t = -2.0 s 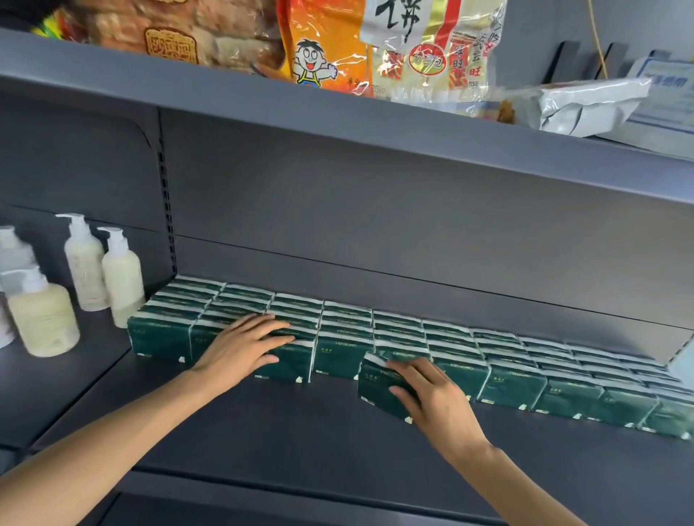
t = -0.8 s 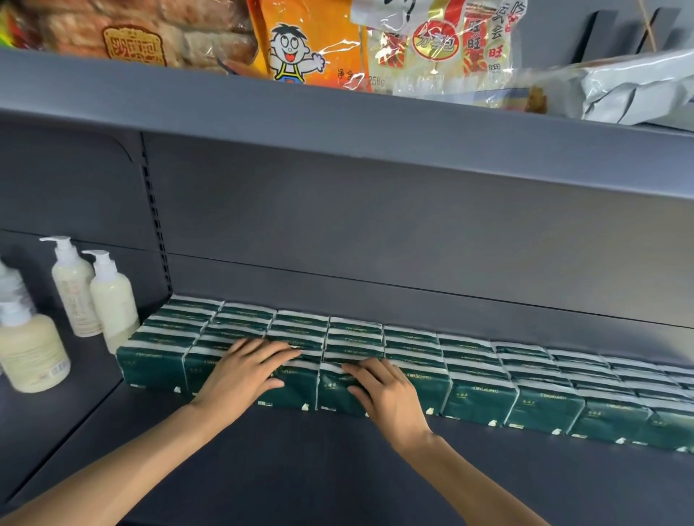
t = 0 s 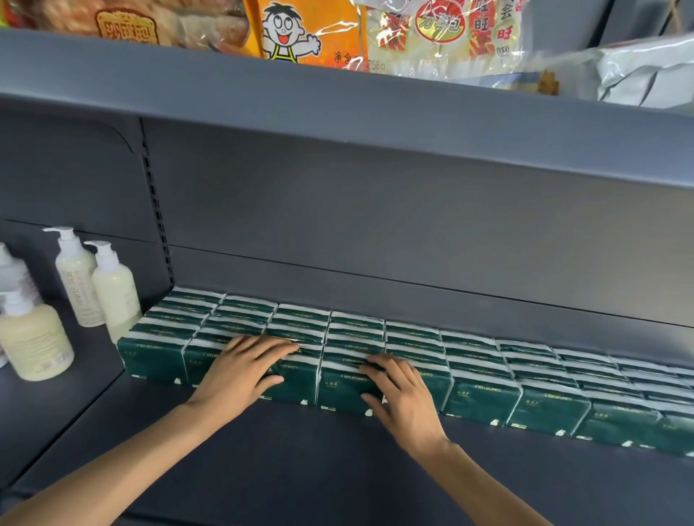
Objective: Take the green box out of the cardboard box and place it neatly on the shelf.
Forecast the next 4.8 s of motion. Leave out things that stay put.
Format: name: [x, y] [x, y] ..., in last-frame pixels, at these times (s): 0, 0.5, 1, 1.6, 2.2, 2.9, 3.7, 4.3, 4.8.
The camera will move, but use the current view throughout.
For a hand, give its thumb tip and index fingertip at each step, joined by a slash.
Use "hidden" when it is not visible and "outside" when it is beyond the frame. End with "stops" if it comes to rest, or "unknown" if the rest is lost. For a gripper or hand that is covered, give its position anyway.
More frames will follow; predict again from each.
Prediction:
left hand: [285, 377]/[291, 345] [296, 378]/[292, 345] [256, 417]/[252, 355] outside unknown
right hand: [367, 392]/[365, 369] [366, 396]/[366, 363] [322, 404]/[319, 347] outside outside outside outside outside outside

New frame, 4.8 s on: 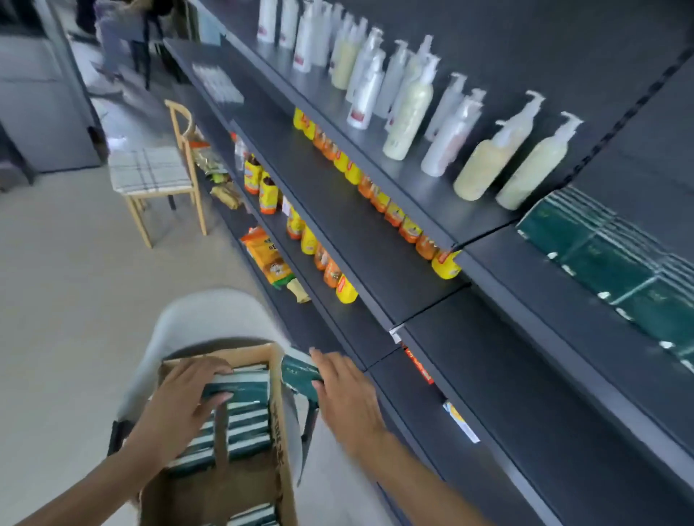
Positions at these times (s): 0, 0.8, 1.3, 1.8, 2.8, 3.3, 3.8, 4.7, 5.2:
green box: [239, 387] [609, 346] outside outside outside outside outside outside outside
green box: [303, 376] outside outside outside outside outside outside outside outside
left hand: [231, 393]/[229, 379] [664, 364]/[647, 329] outside outside outside outside outside outside outside
right hand: [311, 389]/[311, 352] outside outside outside outside outside outside outside outside

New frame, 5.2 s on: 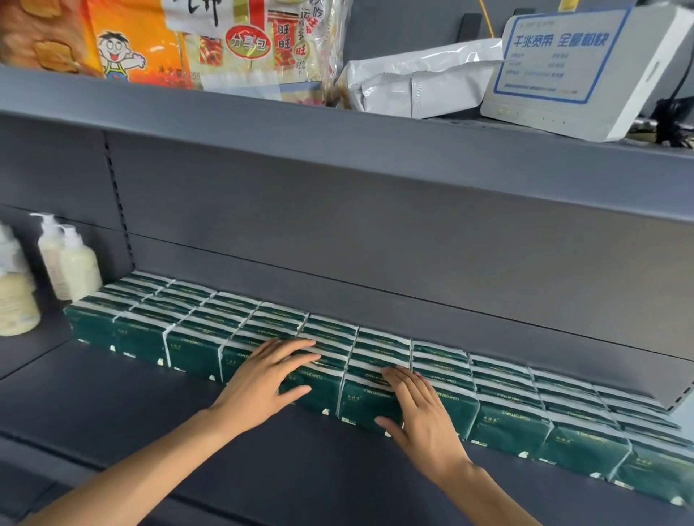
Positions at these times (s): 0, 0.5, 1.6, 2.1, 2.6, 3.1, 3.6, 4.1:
left hand: [311, 387]/[319, 354] [258, 406]/[263, 350] outside unknown
right hand: [377, 417]/[384, 375] [332, 403]/[335, 349] outside outside outside outside outside outside

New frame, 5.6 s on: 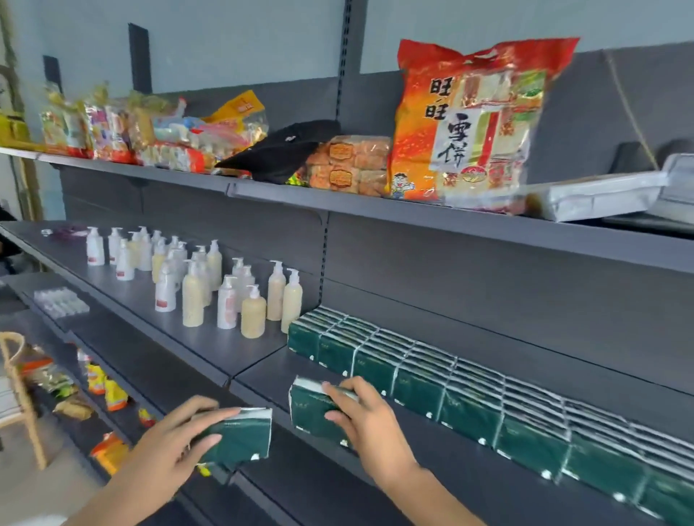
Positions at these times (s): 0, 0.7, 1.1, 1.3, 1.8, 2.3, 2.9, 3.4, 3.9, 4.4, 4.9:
green box: [235, 436] [472, 436] [537, 440] [564, 450] [637, 487] [636, 487] [626, 484] [623, 483] stops
green box: [319, 412] [550, 465] [641, 501] [684, 525] outside outside outside outside outside outside outside
left hand: [218, 429]/[238, 408] [461, 428]/[475, 415] [522, 433]/[544, 422] [548, 444]/[575, 430] [631, 468]/[631, 458] [623, 476]/[625, 462] [612, 470]/[612, 455] [610, 469]/[610, 455] [609, 468]/[607, 454] [600, 470]/[613, 450] [587, 459]/[591, 425]
right hand: [330, 412]/[323, 391] [560, 463]/[545, 436] [656, 510]/[646, 479] outside outside outside outside outside outside outside [679, 487]/[670, 456]

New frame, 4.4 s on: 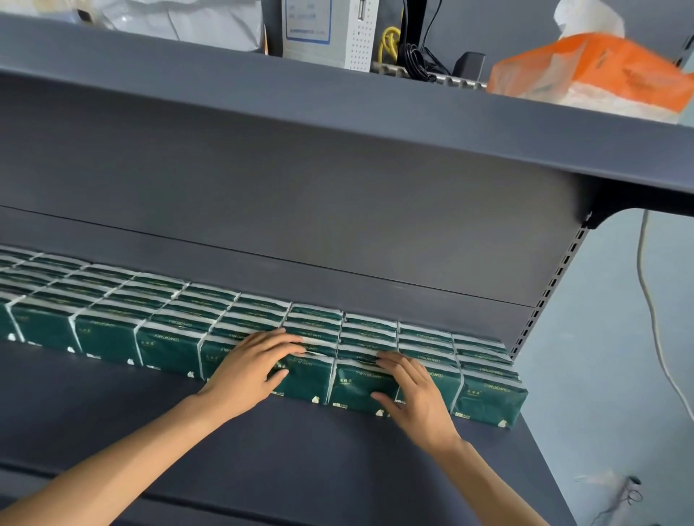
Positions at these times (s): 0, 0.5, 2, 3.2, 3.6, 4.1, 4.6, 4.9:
left hand: [288, 370]/[303, 347] [247, 372]/[260, 333] unknown
right hand: [373, 392]/[377, 364] [326, 371]/[330, 343] outside outside outside outside outside outside

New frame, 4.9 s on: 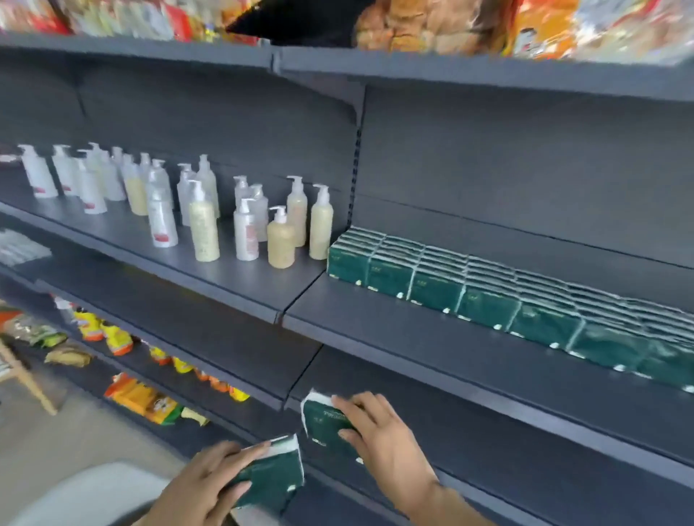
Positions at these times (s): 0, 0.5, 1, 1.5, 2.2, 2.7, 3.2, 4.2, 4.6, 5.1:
green box: [269, 473] [593, 450] outside outside outside outside outside outside outside outside
green box: [330, 426] [663, 427] outside outside outside outside outside outside outside outside
left hand: [247, 474]/[267, 435] [578, 435]/[581, 418] outside outside outside outside outside outside outside outside
right hand: [344, 431]/[336, 402] [686, 431]/[662, 396] outside outside outside outside outside outside outside outside

